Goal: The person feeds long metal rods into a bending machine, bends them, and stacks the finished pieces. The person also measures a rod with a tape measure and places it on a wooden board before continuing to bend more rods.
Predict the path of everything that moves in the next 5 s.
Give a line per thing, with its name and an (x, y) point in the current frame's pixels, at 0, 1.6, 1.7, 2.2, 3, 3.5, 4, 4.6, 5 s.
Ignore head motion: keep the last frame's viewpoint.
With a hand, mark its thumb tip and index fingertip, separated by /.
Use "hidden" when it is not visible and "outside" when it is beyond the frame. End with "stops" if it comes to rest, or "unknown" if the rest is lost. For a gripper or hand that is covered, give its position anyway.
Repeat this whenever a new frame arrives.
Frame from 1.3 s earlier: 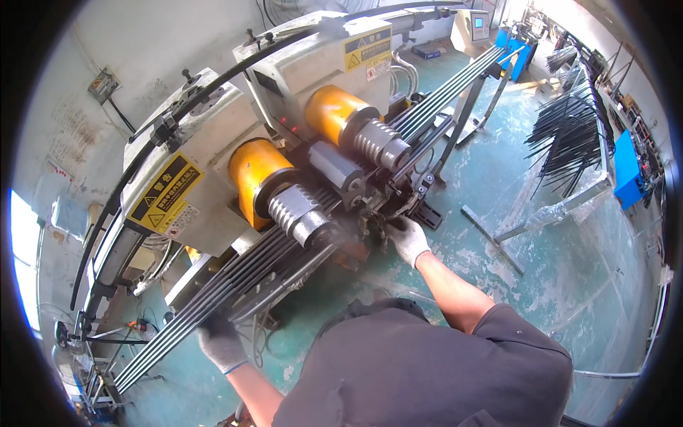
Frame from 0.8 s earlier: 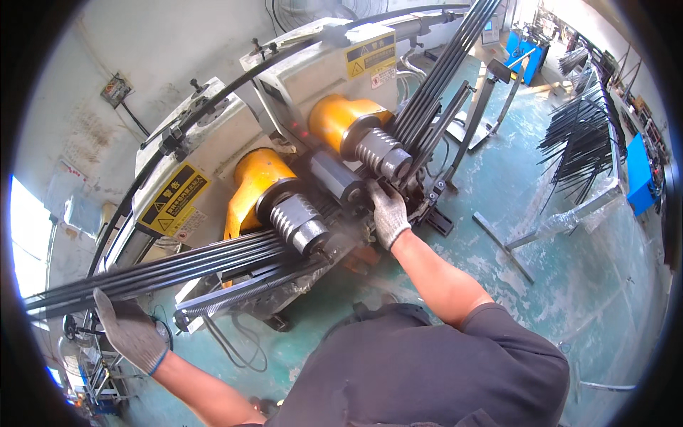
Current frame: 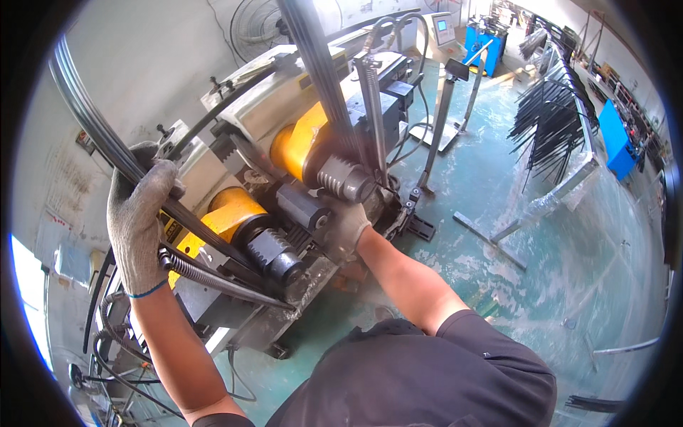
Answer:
bundle of dark metal rods: (318, 237) (322, 239) (326, 233) (322, 231) (326, 237) (479, 268) (591, 196) (611, 151) hidden
single U-shaped metal rod: hidden hidden hidden hidden hidden hidden hidden (577, 113) (570, 167)
left hand: (170, 162)/(159, 149) (102, 138)/(115, 136) (104, 149)/(115, 144) (123, 210)/(122, 190) (106, 196)/(112, 190) (297, 412)/(265, 386) (505, 294)/(504, 292) (508, 286)/(503, 283) (486, 341)/(484, 336)
right hand: (323, 203)/(322, 191) (322, 195)/(322, 189) (325, 196)/(323, 192) (321, 214)/(320, 203) (317, 203)/(316, 201) (450, 238)/(448, 236) (594, 170)/(594, 165) (594, 135)/(591, 127) (589, 151)/(590, 137)

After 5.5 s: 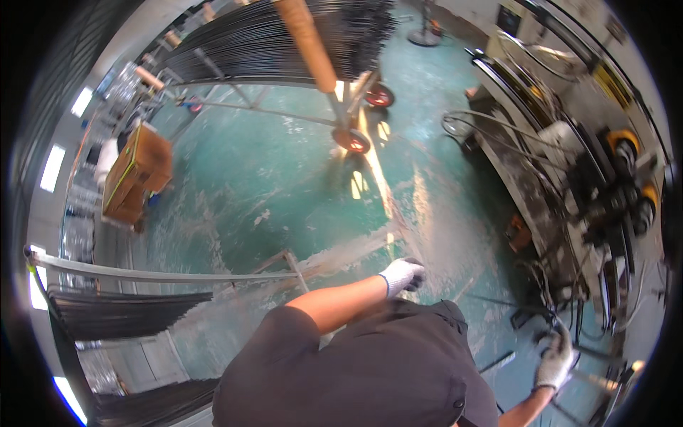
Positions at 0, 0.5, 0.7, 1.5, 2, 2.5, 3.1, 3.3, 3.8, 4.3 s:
single U-shaped metal rod: (557, 326) (313, 141) (274, 95) (193, 129) (166, 126) (147, 131) (134, 139) (133, 143) (128, 146) (117, 146)
left hand: (425, 270)/(425, 270) (328, 206)/(338, 215) (291, 185)/(305, 189) (185, 157)/(183, 158) (161, 155)/(160, 158) (143, 153)/(143, 157) (133, 158)/(132, 163) (130, 159)/(131, 164) (129, 167)/(130, 170) (118, 166)/(121, 167)
right hand: (556, 336)/(559, 324) (336, 159)/(328, 156) (269, 84)/(268, 89) (217, 107)/(218, 105) (183, 113)/(183, 113) (159, 119)/(160, 118) (142, 130)/(143, 130) (141, 136)/(142, 136) (131, 149)/(129, 150) (121, 158)/(120, 160)

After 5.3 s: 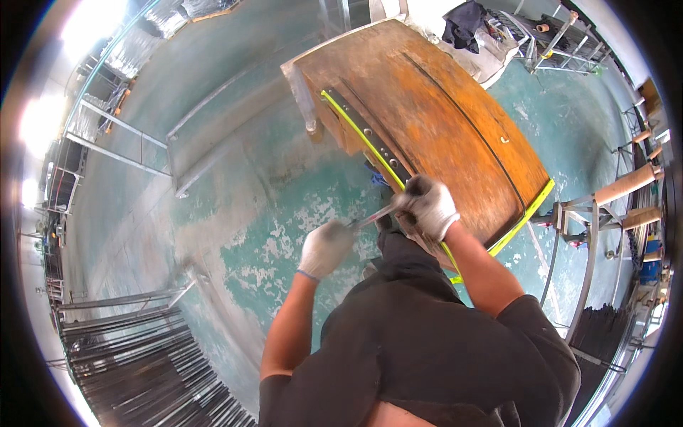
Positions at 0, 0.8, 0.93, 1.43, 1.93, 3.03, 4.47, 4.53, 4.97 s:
single U-shaped metal rod: (508, 231) (504, 189) (506, 187) (502, 182) (507, 195) stops
green tape measure: (341, 232) (285, 144) (286, 126) (295, 102) (304, 103) (280, 105) stops
left hand: (351, 240)/(342, 232) (294, 146)/(294, 154) (296, 128)/(296, 136) (303, 105)/(301, 110) (310, 106)/(308, 113) (287, 109)/(284, 116) stops
right hand: (396, 199)/(405, 197) (398, 134)/(396, 129) (400, 135)/(397, 127) (393, 123)/(392, 122) (350, 80)/(355, 85) (407, 73)/(431, 65) stops

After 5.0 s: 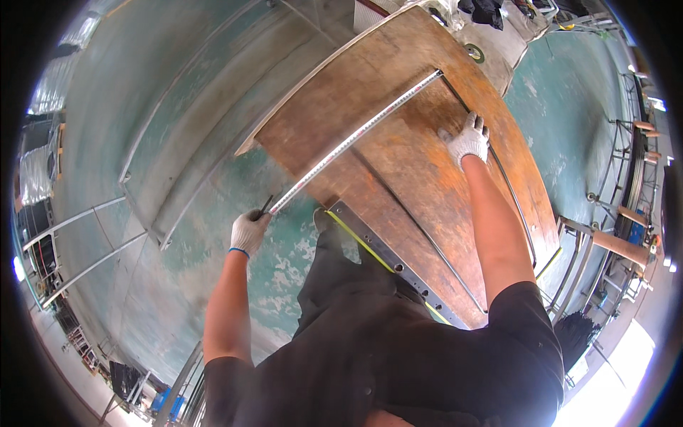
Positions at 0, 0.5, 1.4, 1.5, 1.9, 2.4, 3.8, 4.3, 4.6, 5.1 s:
single U-shaped metal rod: (518, 287) (519, 287) (472, 384) (467, 391) (384, 390) (388, 393) (401, 411) outside outside outside
green tape measure: (257, 217) (263, 222) (372, 197) (399, 208) hidden hidden hidden hidden hidden hidden
left hand: (268, 215)/(264, 218) (275, 216)/(275, 220) (380, 205)/(374, 196) (398, 216)/(398, 203) (431, 251)/(440, 242) (456, 400)/(463, 398) outside outside outside outside

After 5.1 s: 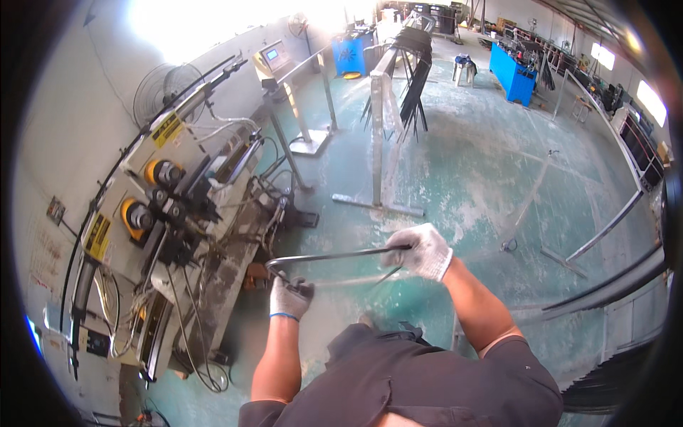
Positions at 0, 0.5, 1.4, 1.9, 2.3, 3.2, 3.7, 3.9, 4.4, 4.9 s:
single U-shaped metal rod: (336, 255) (378, 81) hidden hidden hidden hidden hidden hidden hidden hidden
bundle of dark metal rods: hidden hidden hidden hidden hidden hidden hidden hidden outside (153, 336)
left hand: (279, 271)/(291, 276) (301, 236)/(304, 238) (295, 264)/(297, 265) (289, 384)/(290, 384) (274, 416)/(276, 415) outside outside outside outside (121, 413)/(121, 409)
right hand: (386, 261)/(390, 250) (406, 93)/(409, 95) (315, 121)/(315, 118) (208, 269)/(205, 269) (167, 390)/(159, 390) unknown

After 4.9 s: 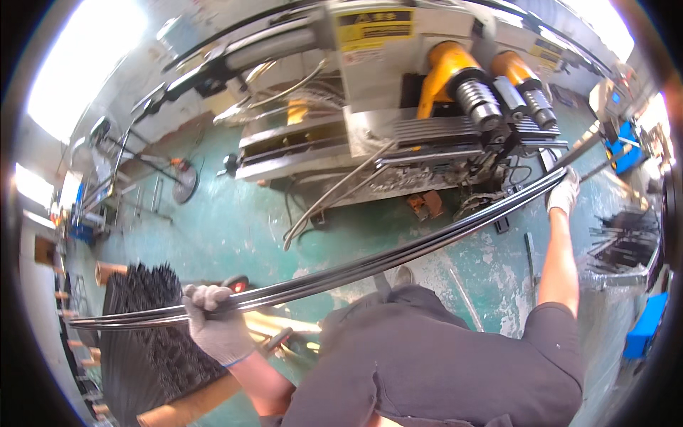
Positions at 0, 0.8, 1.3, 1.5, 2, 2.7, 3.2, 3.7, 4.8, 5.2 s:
bundle of dark metal rods: (374, 264) (457, 152) (476, 135) (479, 137) (481, 136) (483, 139) (484, 136) (489, 138) (465, 129) (472, 130)
left hand: (187, 297)/(191, 290) (264, 172)/(264, 160) (327, 156)/(328, 144) (345, 149)/(348, 137) (279, 148)/(292, 144) (308, 145)/(314, 140) (295, 145)/(303, 140) (314, 143)/(324, 140) (179, 195)/(190, 187) (188, 191)/(193, 186)
right hand: (556, 177)/(558, 173) (531, 150)/(527, 140) (513, 120)/(502, 121) (513, 127)/(499, 126) (500, 128)/(497, 126) (483, 130)/(482, 125) (501, 128)/(496, 127) (515, 151)/(505, 153) (464, 242)/(460, 251) (454, 257)/(451, 266)

